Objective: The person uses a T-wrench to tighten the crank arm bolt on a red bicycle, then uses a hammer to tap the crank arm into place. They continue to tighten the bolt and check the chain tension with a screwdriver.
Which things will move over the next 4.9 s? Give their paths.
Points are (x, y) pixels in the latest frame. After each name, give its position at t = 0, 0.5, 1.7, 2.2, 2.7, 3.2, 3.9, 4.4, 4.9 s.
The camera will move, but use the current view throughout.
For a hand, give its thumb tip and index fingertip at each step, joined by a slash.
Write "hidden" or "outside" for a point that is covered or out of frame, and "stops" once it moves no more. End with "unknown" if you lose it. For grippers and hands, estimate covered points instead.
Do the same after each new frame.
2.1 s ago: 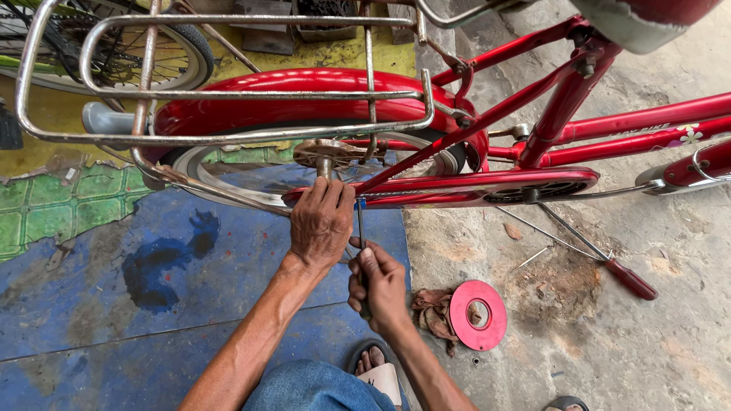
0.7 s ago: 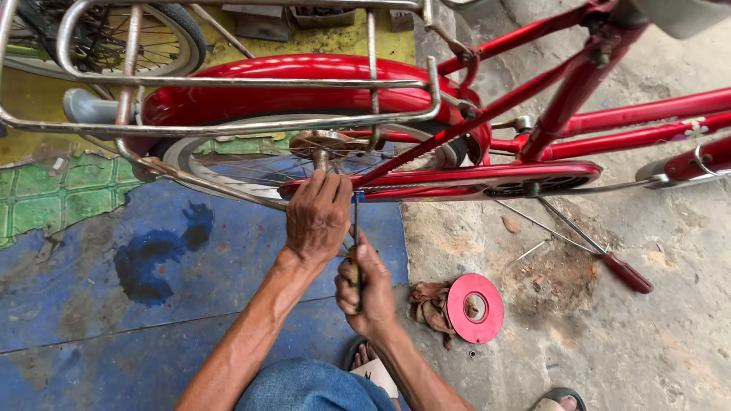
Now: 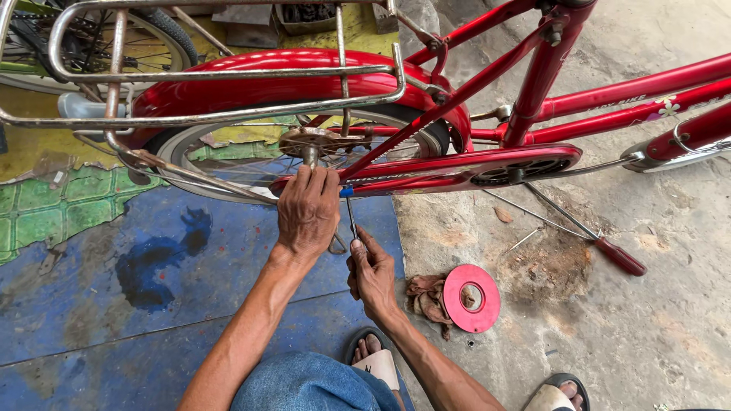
yellow and black handled screwdriver: (354, 242) (353, 244) (354, 249) (353, 245) (350, 244) (352, 246) (435, 259) stops
red bicycle: (463, 114) (463, 114) (463, 114) (463, 114) (463, 114) (463, 114) (463, 114) (479, 126) (474, 125)
silver crank arm: (580, 170) (580, 170) (580, 170) (580, 170) (580, 170) (580, 170) (580, 170) (573, 173) (519, 188)
left hand: (337, 187)/(332, 180) (338, 189)/(332, 178) (336, 187)/(331, 178) (329, 184)/(332, 180) (330, 184)/(332, 180) (335, 186)/(332, 179) (383, 182)/(366, 179) (511, 67)/(498, 43) (512, 67)/(496, 61)
right hand: (354, 242)/(356, 226) (353, 242)/(355, 227) (358, 239)/(349, 226) (359, 237)/(345, 225) (350, 239)/(345, 233) (354, 236)/(338, 232) (572, 203)/(586, 193) (610, 163)/(621, 152) (534, 196)/(539, 180)

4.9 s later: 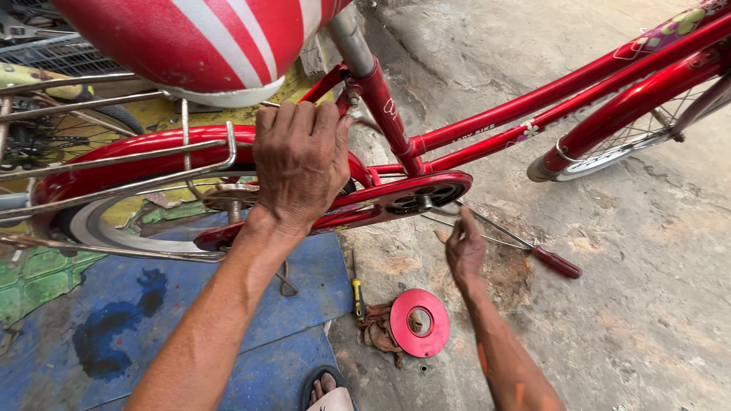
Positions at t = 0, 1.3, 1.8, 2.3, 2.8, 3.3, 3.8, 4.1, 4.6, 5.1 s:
silver crank arm: (443, 211) (474, 194) (461, 204) (393, 220) (455, 186) (421, 215) (413, 198) (465, 199) (390, 219) (469, 191)
right hand: (459, 217)/(460, 201) (517, 189)/(513, 178) (499, 211)/(497, 189) (373, 245)/(362, 225) (467, 191)/(464, 169) (415, 236)/(421, 216) (403, 208)/(391, 189) (497, 192)/(492, 175) (367, 245)/(361, 226) (496, 189)/(488, 170)

